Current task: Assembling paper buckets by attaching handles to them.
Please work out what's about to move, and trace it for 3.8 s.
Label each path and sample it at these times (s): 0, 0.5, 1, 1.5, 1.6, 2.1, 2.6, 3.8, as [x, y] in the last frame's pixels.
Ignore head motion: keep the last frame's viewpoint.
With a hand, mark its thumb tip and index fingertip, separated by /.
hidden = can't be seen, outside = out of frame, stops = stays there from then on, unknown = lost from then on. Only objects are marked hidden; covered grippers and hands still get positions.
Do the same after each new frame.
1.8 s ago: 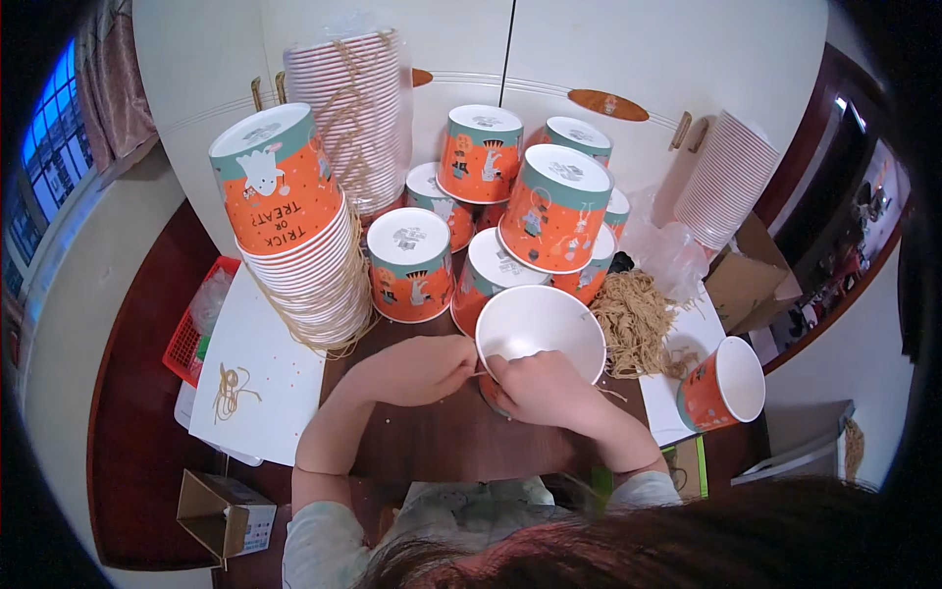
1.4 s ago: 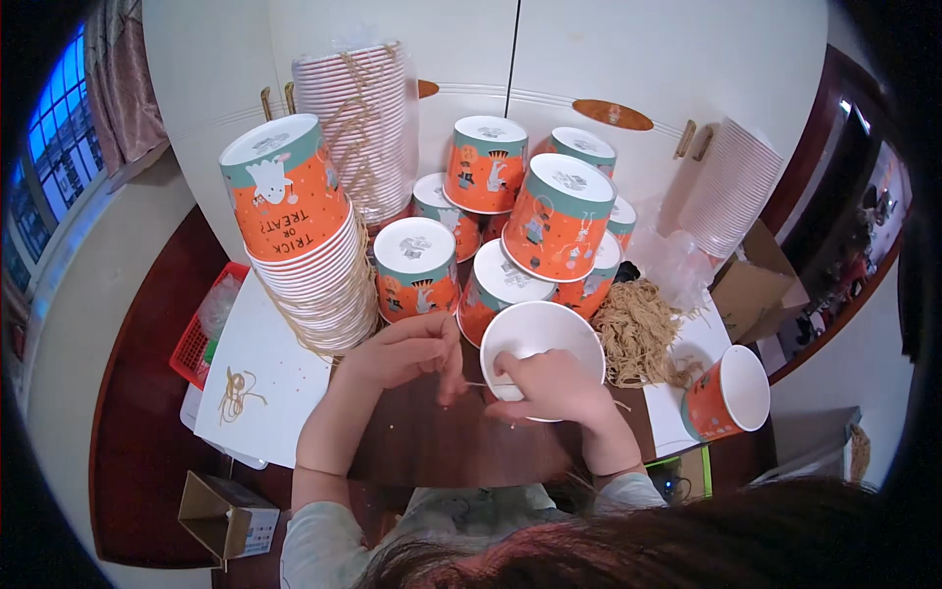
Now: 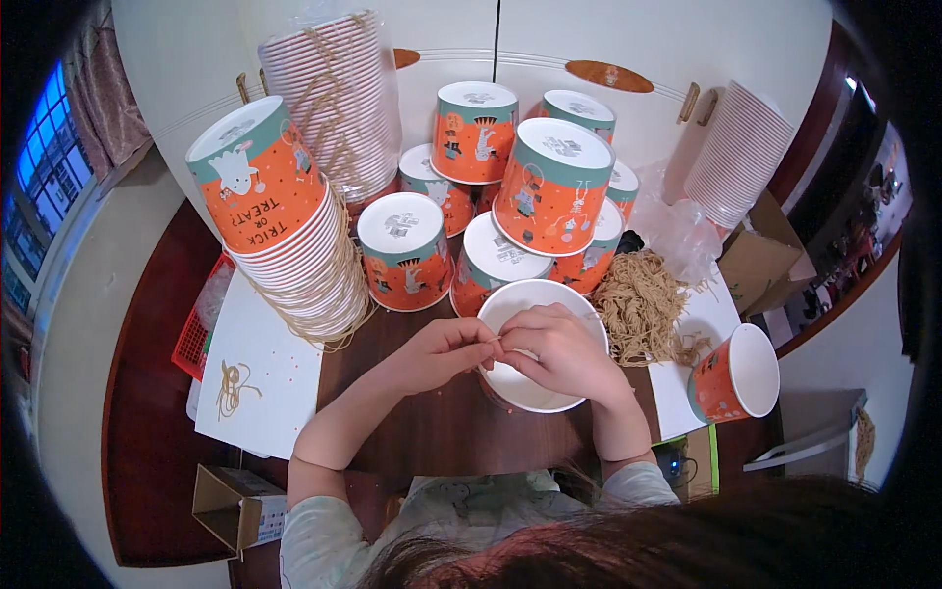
tan twine strand: [497, 349] [500, 337] [483, 364] [479, 363] [480, 363] [478, 360] [476, 362] [492, 355]
left hand: [490, 350]/[497, 353] [479, 354]/[479, 350] [479, 368]/[474, 358] [480, 360]/[471, 352] [480, 364]/[473, 354] [476, 353]/[472, 335] [460, 368]/[457, 351] [502, 374]/[489, 366]
right hand: [507, 361]/[512, 354] [516, 396]/[517, 389] [484, 379]/[496, 351] [485, 361]/[494, 328] [487, 359]/[494, 324] [488, 360]/[491, 339] [487, 361]/[495, 356] [497, 348]/[504, 338]

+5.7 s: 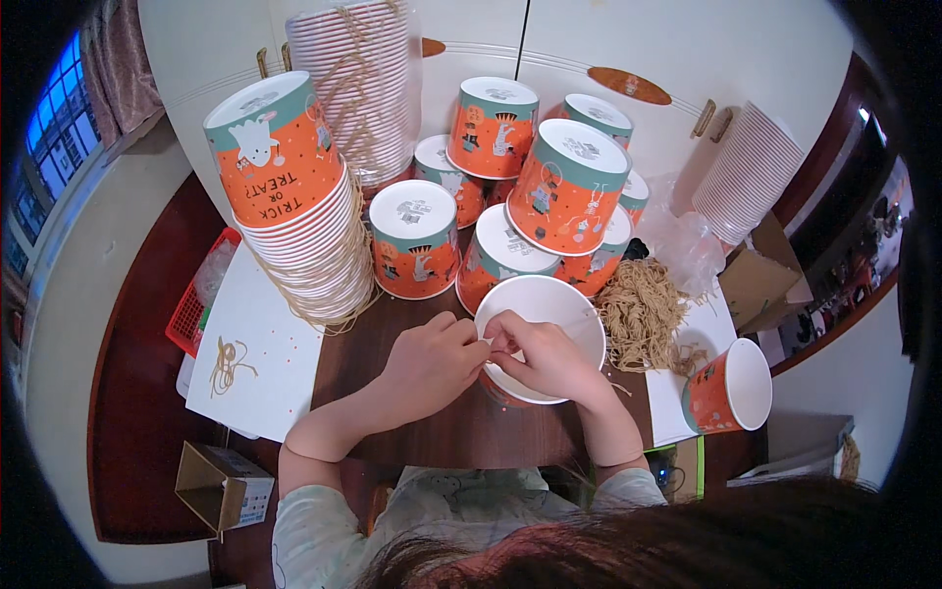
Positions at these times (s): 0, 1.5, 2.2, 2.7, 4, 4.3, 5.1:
left hand: [478, 364]/[476, 358] [481, 351]/[483, 342] [485, 354]/[486, 348] [487, 345]/[495, 319] [484, 351]/[481, 345] [483, 348]/[483, 340] [481, 340]/[479, 337]

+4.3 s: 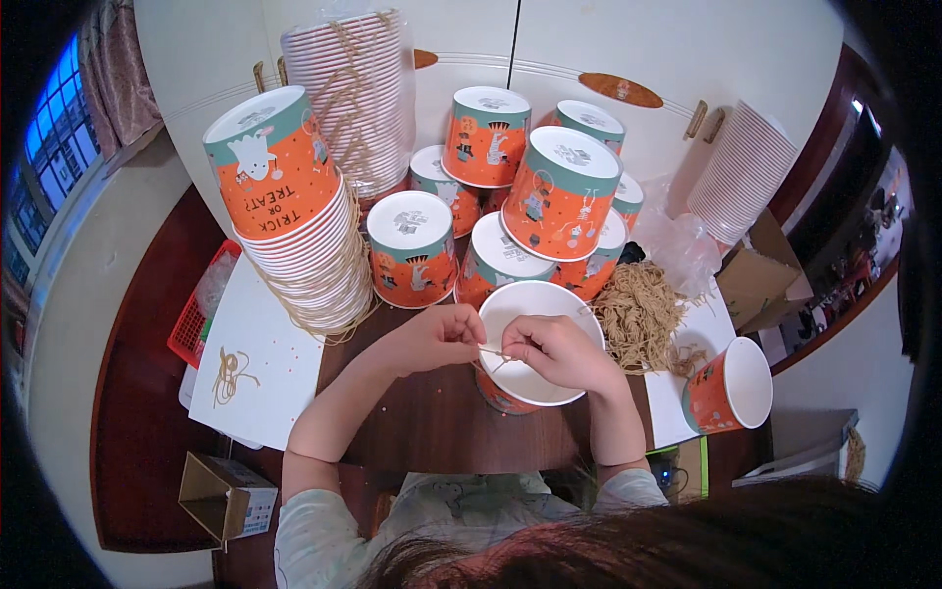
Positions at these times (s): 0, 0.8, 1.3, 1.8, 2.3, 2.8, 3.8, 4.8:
orange Halloween paper bucket: [539, 348] [526, 350] [525, 350] [525, 350] [527, 350] [522, 351] [517, 353] [522, 360]
tan twine strand: [497, 358] [485, 355] [486, 352] [491, 350] [493, 354] [482, 372] [460, 398] [451, 411]
left hand: [481, 354]/[480, 347] [479, 346]/[476, 343] [474, 332]/[468, 328] [469, 349]/[469, 337] [487, 362]/[483, 350] [459, 374]/[455, 362] [451, 398]/[456, 401] [454, 360]/[454, 366]

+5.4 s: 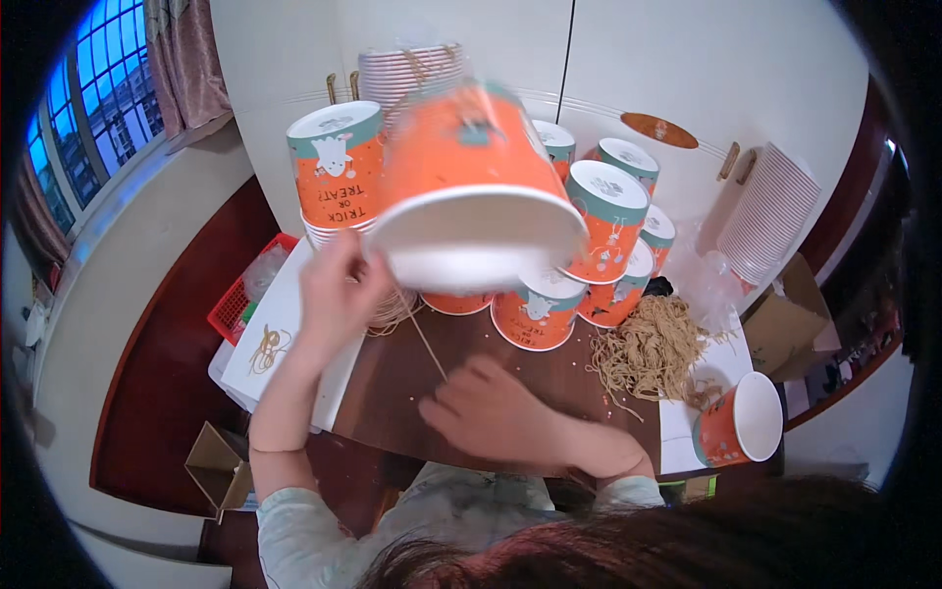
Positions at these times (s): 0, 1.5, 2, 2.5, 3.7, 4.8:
orange Halloween paper bucket: [474, 191] [340, 162] stops
orange Halloween paper bucket: [458, 294] [458, 294] [463, 260] [476, 189] [515, 329] [515, 358]
tan twine strand: [419, 333] [399, 265] [398, 246] hidden hidden hidden
left hand: [381, 254]/[367, 256] [349, 203]/[283, 164] [450, 272]/[452, 251] [427, 232]/[419, 217] [440, 341]/[458, 339] [439, 305]/[451, 305]
right hand: [449, 422]/[433, 402] [406, 345]/[399, 333] [469, 388]/[464, 381] [485, 367]/[481, 358] [527, 394]/[561, 313] [607, 335]/[608, 330]

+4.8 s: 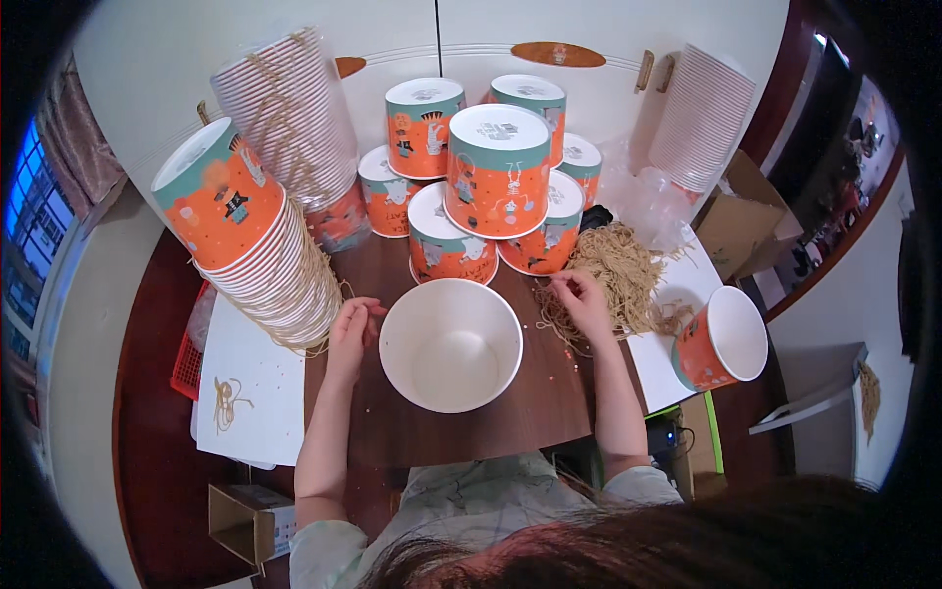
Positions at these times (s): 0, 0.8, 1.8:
tan twine strand: [561, 286] [588, 231] [479, 294]
left hand: [364, 307]/[378, 302] [395, 345]/[396, 313] [389, 333]/[399, 323]
right hand: [553, 286]/[553, 281] [592, 186]/[589, 185] [411, 347]/[413, 327]

